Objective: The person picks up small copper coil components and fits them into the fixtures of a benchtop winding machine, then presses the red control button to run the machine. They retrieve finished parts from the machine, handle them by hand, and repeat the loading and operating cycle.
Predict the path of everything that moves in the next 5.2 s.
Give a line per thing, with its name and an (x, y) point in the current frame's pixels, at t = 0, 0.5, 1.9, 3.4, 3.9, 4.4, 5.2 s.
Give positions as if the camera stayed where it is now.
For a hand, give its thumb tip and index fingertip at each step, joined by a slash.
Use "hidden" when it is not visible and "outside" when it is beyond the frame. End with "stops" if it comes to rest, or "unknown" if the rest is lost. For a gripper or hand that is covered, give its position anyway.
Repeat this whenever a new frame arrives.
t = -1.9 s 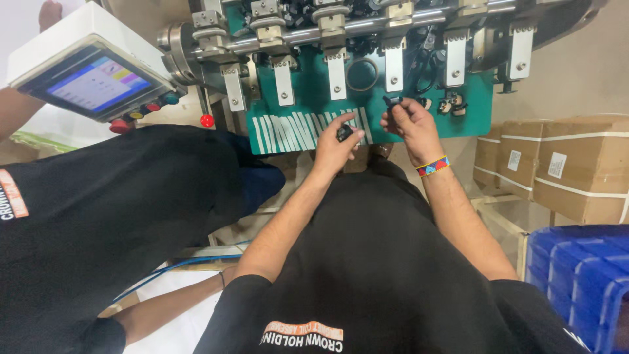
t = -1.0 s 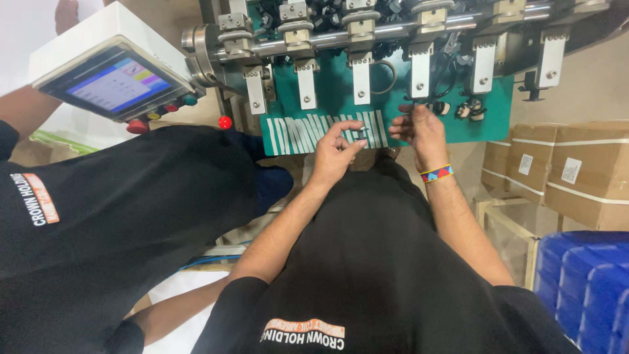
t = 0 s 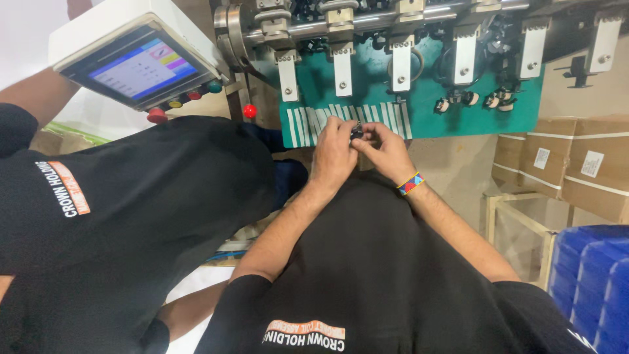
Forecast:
black plastic bobbin: (357, 131) (350, 128) (311, 132) outside stops
steel shaft with winding fixtures: (436, 14) (436, 14) (436, 14) (436, 14) (436, 25) (432, 27) (431, 29)
short lever with red ball knob: (250, 111) (250, 111) (250, 111) (251, 91) (249, 97) (263, 102) (257, 111)
left hand: (354, 142)/(355, 125) (346, 142)/(341, 117) (307, 142)/(302, 120) (246, 69)/(256, 76) (243, 58)/(257, 72) (225, 67)/(242, 60) (221, 67)/(232, 58)
right hand: (359, 141)/(362, 130) (351, 132)/(349, 134) (307, 138)/(313, 135) (556, 25)/outside outside outside outside

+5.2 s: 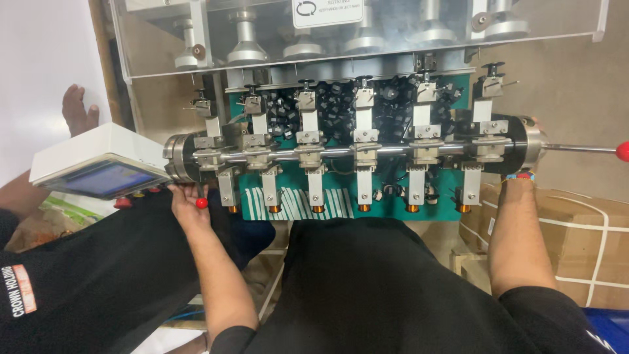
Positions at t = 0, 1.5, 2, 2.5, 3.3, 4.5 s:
left hand: (164, 180)/(178, 167) (289, 228)/(289, 233) (284, 232)/(284, 235) (127, 142)/(155, 134) (283, 215)/(283, 222) (312, 238)/(307, 237)

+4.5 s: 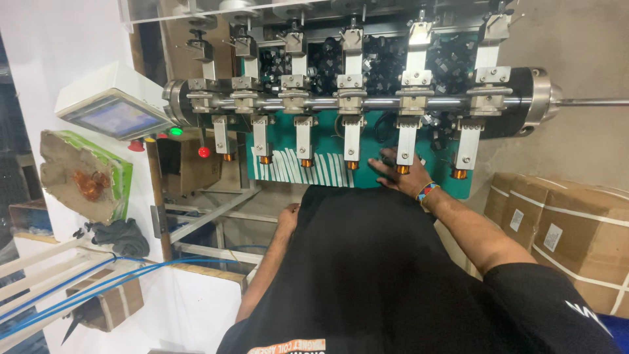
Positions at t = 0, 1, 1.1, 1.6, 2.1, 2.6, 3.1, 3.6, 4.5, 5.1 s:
bunch of taped coils: (405, 165) (405, 160) (405, 160) (411, 164) (410, 165) (405, 165) (401, 166) (395, 166) (394, 175) (376, 181)
left hand: (305, 196)/(303, 196) (304, 200)/(303, 201) (305, 200)/(304, 201) (306, 199)/(305, 200) (305, 200)/(304, 198) (305, 199)/(305, 199) (307, 197)/(306, 198) (301, 200)/(299, 201) (301, 169)/(299, 162) (316, 178)/(328, 182)
right hand: (378, 180)/(369, 161) (383, 178)/(381, 162) (384, 177)/(382, 162) (394, 183)/(387, 159) (398, 185)/(386, 165) (404, 182)/(385, 164) (335, 174)/(307, 172) (367, 178)/(364, 154) (376, 181)/(378, 169) (364, 191)/(361, 181)

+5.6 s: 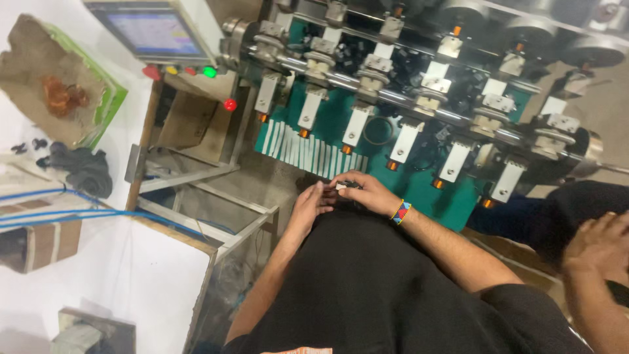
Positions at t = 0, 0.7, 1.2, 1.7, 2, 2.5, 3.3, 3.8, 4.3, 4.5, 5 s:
bunch of taped coils: (343, 186) (173, 259) (126, 276) (126, 276) (126, 276) (126, 276) hidden hidden hidden hidden hidden
roll of white tape: (378, 131) (378, 131) (378, 131) (376, 133) (386, 144) (371, 226) (385, 227) (376, 239) (380, 227) (378, 219) (370, 219)
left hand: (320, 182)/(332, 186) (239, 254)/(239, 251) (212, 264)/(222, 259) (232, 231)/(239, 227) (278, 208)/(279, 200) (381, 225)/(377, 214) (413, 187)/(420, 180) (387, 217)/(386, 198) (407, 192)/(407, 176) (404, 194)/(402, 172) (386, 202)/(384, 196)
right hand: (342, 192)/(334, 185) (177, 270)/(170, 260) (131, 288)/(109, 280) (334, 151)/(336, 138) (351, 146)/(357, 143) (379, 232)/(376, 228) (410, 213)/(398, 219) (380, 235)/(381, 232) (402, 213)/(390, 213) (395, 206)/(386, 216) (385, 213)/(373, 217)

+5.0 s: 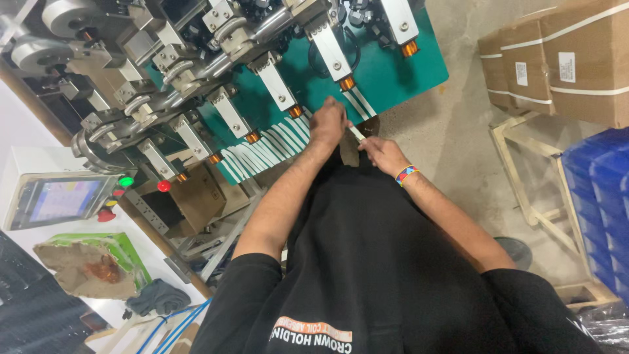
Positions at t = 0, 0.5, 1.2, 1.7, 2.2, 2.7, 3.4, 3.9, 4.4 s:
roll of white tape: (362, 141) (360, 134) (360, 143) (351, 157) (345, 144) (341, 152) (338, 149) (337, 154) (356, 147)
white tape strip: (352, 128) (348, 108) stops
white tape strip: hidden hidden hidden hidden hidden (333, 141) (325, 117) stops
left hand: (353, 117)/(346, 114) (345, 102)/(333, 80) (339, 94)/(333, 88) (346, 148)/(336, 144) (326, 101)/(326, 92) (337, 136)/(327, 132) (328, 127)/(312, 113) (318, 107)/(315, 102) (308, 116)/(295, 104)
right hand: (354, 133)/(352, 144) (349, 126)/(355, 130) (346, 115)/(344, 129) (330, 160)/(336, 154) (335, 118)/(336, 133) (329, 150)/(332, 152) (328, 151)/(335, 149) (330, 133)/(327, 150) (352, 143)/(360, 146)

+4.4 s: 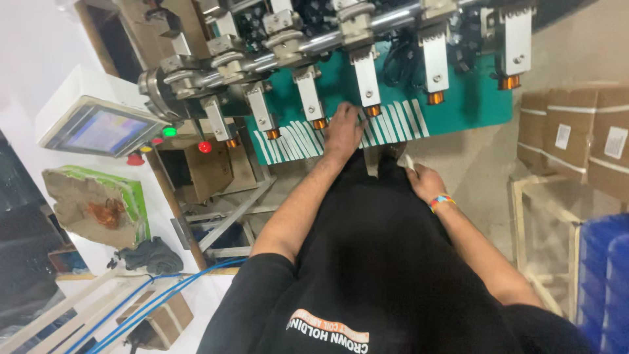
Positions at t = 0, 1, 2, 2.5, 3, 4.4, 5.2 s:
roll of white tape: (410, 164) (409, 169) (440, 182) (366, 130) hidden hidden (266, 83)
pile of black bobbins: hidden (300, 17) outside (335, 1) (335, 1) outside outside
left hand: (365, 120)/(356, 106) (252, 9)/outside (331, 50)/(289, 36) (298, 113)/(276, 106) (310, 187)/(312, 184) (299, 183)/(298, 191) (317, 188)/(315, 198)
right hand: (401, 159)/(405, 164) (408, 170)/(415, 168) (436, 182)/(435, 179) (362, 150)/(358, 135) (383, 14)/outside outside (393, 58)/(417, 27)

